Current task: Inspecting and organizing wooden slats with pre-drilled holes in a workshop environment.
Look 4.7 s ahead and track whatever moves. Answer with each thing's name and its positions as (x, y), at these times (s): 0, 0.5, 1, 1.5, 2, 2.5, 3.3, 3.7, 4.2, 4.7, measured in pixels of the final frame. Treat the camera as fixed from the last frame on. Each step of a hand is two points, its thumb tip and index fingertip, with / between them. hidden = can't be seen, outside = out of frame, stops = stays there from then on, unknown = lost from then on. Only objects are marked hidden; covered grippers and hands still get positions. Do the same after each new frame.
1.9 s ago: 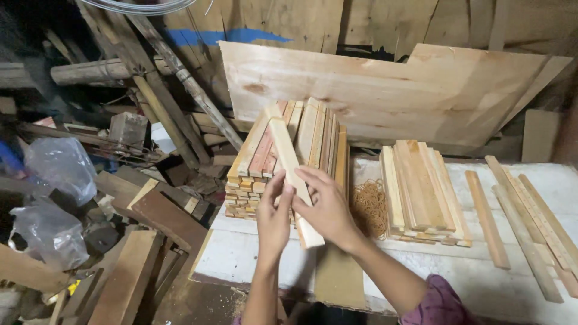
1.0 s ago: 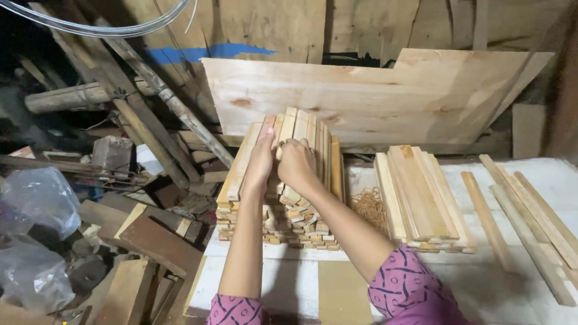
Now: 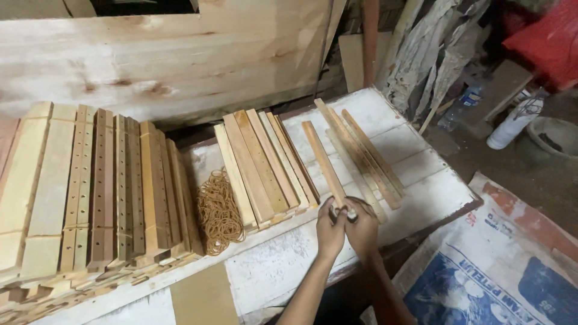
wooden slats with drilled holes: (354, 173) (354, 173) (351, 164) (352, 168) (352, 167) (349, 175) (255, 275) (249, 281) (239, 287) (237, 287)
left hand: (346, 213)/(334, 201) (343, 208)/(329, 193) (358, 213)/(348, 197) (361, 213)/(349, 198) (362, 213)/(351, 200) (363, 216)/(350, 200) (220, 301)/(225, 282) (209, 318)/(206, 291) outside outside
right hand: (342, 210)/(344, 198) (359, 208)/(358, 201) (368, 199)/(370, 186) (372, 182)/(378, 172) (367, 201)/(373, 186) (365, 211)/(364, 198) (315, 246)/(312, 235) (297, 265)/(292, 239) (301, 260)/(300, 239) (302, 256)/(303, 239)

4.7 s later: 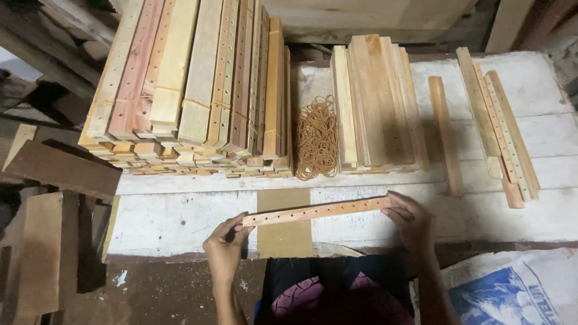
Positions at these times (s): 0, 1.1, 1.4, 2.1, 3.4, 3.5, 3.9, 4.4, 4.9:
wooden slats with drilled holes: (317, 211) (317, 213) (322, 212) (315, 210) (306, 213) (304, 212) (298, 211) stops
left hand: (251, 230)/(243, 215) (252, 230)/(245, 217) (295, 226)/(276, 199) (359, 217)/(358, 203) (359, 217)/(353, 200) (357, 217)/(354, 202) (357, 214)/(348, 199) (358, 214)/(352, 200) (354, 209)/(351, 196)
right hand: (385, 213)/(391, 197) (385, 211)/(392, 195) (381, 213)/(392, 190) (377, 211)/(385, 192) (326, 172)/(317, 161) (305, 153)/(302, 142) (317, 146)/(320, 146) (307, 135)/(308, 132) (306, 118)/(296, 119)

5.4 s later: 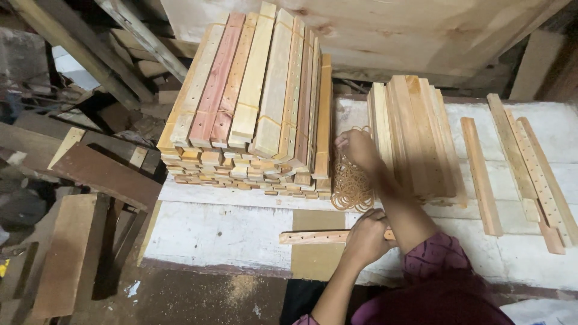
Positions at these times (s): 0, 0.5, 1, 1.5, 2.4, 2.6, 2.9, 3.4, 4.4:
wooden slats with drilled holes: (339, 237) (341, 239) (340, 238) (345, 238) (359, 237) (359, 237) (354, 239) (365, 240) (359, 250)
tan rubber band: hidden hidden hidden (367, 157) (436, 263) (439, 258) (437, 253) (399, 253) (420, 251)
left hand: (397, 241)/(392, 225) (401, 246)/(391, 230) (403, 247)/(391, 232) (402, 249)/(395, 231) (434, 267)/(435, 263) (442, 261)/(437, 252) (402, 249)/(395, 232) (408, 248)/(402, 231) (414, 264)/(413, 246)
right hand: (344, 151)/(337, 146) (341, 151)/(338, 151) (345, 150)/(340, 150) (366, 159)/(366, 150) (452, 270)/(452, 255) (444, 264)/(455, 270) (426, 263)/(437, 242) (386, 268)/(392, 259) (413, 249)/(406, 230)

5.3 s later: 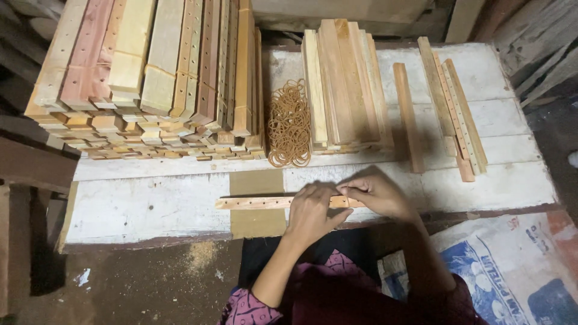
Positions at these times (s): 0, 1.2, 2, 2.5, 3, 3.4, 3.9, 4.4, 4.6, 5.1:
tan rubber band: (348, 200) (342, 197) (343, 196) (343, 188) (344, 186) (344, 191) (343, 191) (343, 191) (340, 192) (231, 198)
left hand: (349, 211)/(337, 195) (337, 195)/(342, 175) (337, 198)/(338, 181) (333, 197)/(336, 178) (340, 198)/(334, 183) (343, 201)/(334, 190) (342, 205)/(342, 185) (342, 200)/(341, 187) (341, 205)/(339, 174) (299, 218)/(295, 213)
right hand: (340, 188)/(332, 190) (337, 225)/(337, 223) (341, 229)/(334, 218) (347, 216)/(344, 204) (359, 197)/(363, 190) (342, 197)/(354, 179) (343, 196)/(346, 184) (340, 198)/(346, 185) (337, 200)/(346, 183) (317, 203)/(311, 188)

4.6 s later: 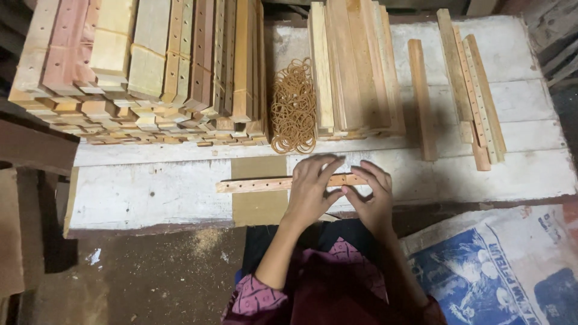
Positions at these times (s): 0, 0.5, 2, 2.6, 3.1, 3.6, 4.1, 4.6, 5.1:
wooden slats with drilled holes: (292, 183) (297, 182) (286, 178) (282, 179) (271, 183) (269, 183) (273, 184) (281, 182) (280, 178)
tan rubber band: (345, 180) (231, 184) (233, 186) (232, 185) (229, 188) (227, 187) (228, 190) (228, 188) (221, 191)
tan rubber band: hidden hidden hidden hidden hidden hidden (315, 127) (360, 169) (336, 180)
left hand: (345, 194)/(345, 161) (301, 206)/(297, 201) (335, 184)/(332, 166) (333, 180)/(328, 163) (326, 180)/(324, 161) (323, 181)/(319, 166) (327, 185)/(320, 173) (331, 183)/(327, 168) (337, 174)/(337, 149)
right hand: (341, 188)/(351, 170) (320, 190)/(315, 174) (358, 174)/(357, 162) (338, 159)/(337, 148) (297, 94)/(272, 83) (275, 93)/(275, 86) (334, 116)/(320, 110) (353, 185)/(362, 160) (330, 195)/(345, 172)

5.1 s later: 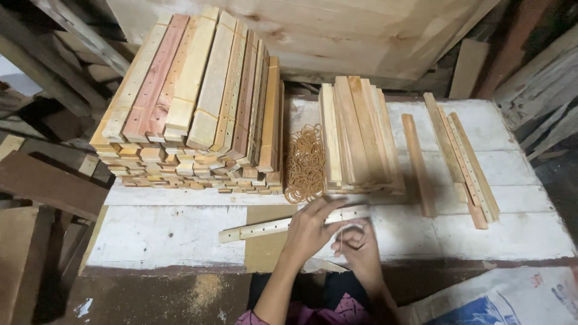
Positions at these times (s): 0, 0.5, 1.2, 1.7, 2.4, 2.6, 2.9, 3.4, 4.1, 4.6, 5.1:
wooden slats with drilled holes: (294, 224) (291, 213) (294, 228) (297, 232) (297, 234) (293, 233) (296, 233) (308, 239) (299, 238) stops
tan rubber band: (240, 233) (238, 227) (239, 232) (245, 232) (248, 233) (247, 233) (246, 234) (260, 239) (246, 238) stops
tan rubber band: (341, 231) (346, 256) (345, 224) (347, 232) (344, 234) (343, 233) (344, 233) (344, 239) stops
left hand: (345, 223)/(344, 200) (342, 206)/(338, 189) (341, 233)/(349, 211) (342, 244)/(338, 225) (339, 243)/(336, 225) (337, 244)/(337, 225) (335, 245)/(335, 226) (271, 251)/(263, 222) (255, 248)/(251, 231) (257, 251)/(250, 234) (259, 252)/(250, 236)
right hand: (336, 245)/(350, 224) (356, 317)/(329, 321) (363, 231)/(358, 207) (350, 243)/(349, 226) (344, 245)/(342, 225) (342, 242)/(340, 223) (343, 242)/(343, 226) (342, 246)/(341, 228) (342, 247)/(340, 230) stops

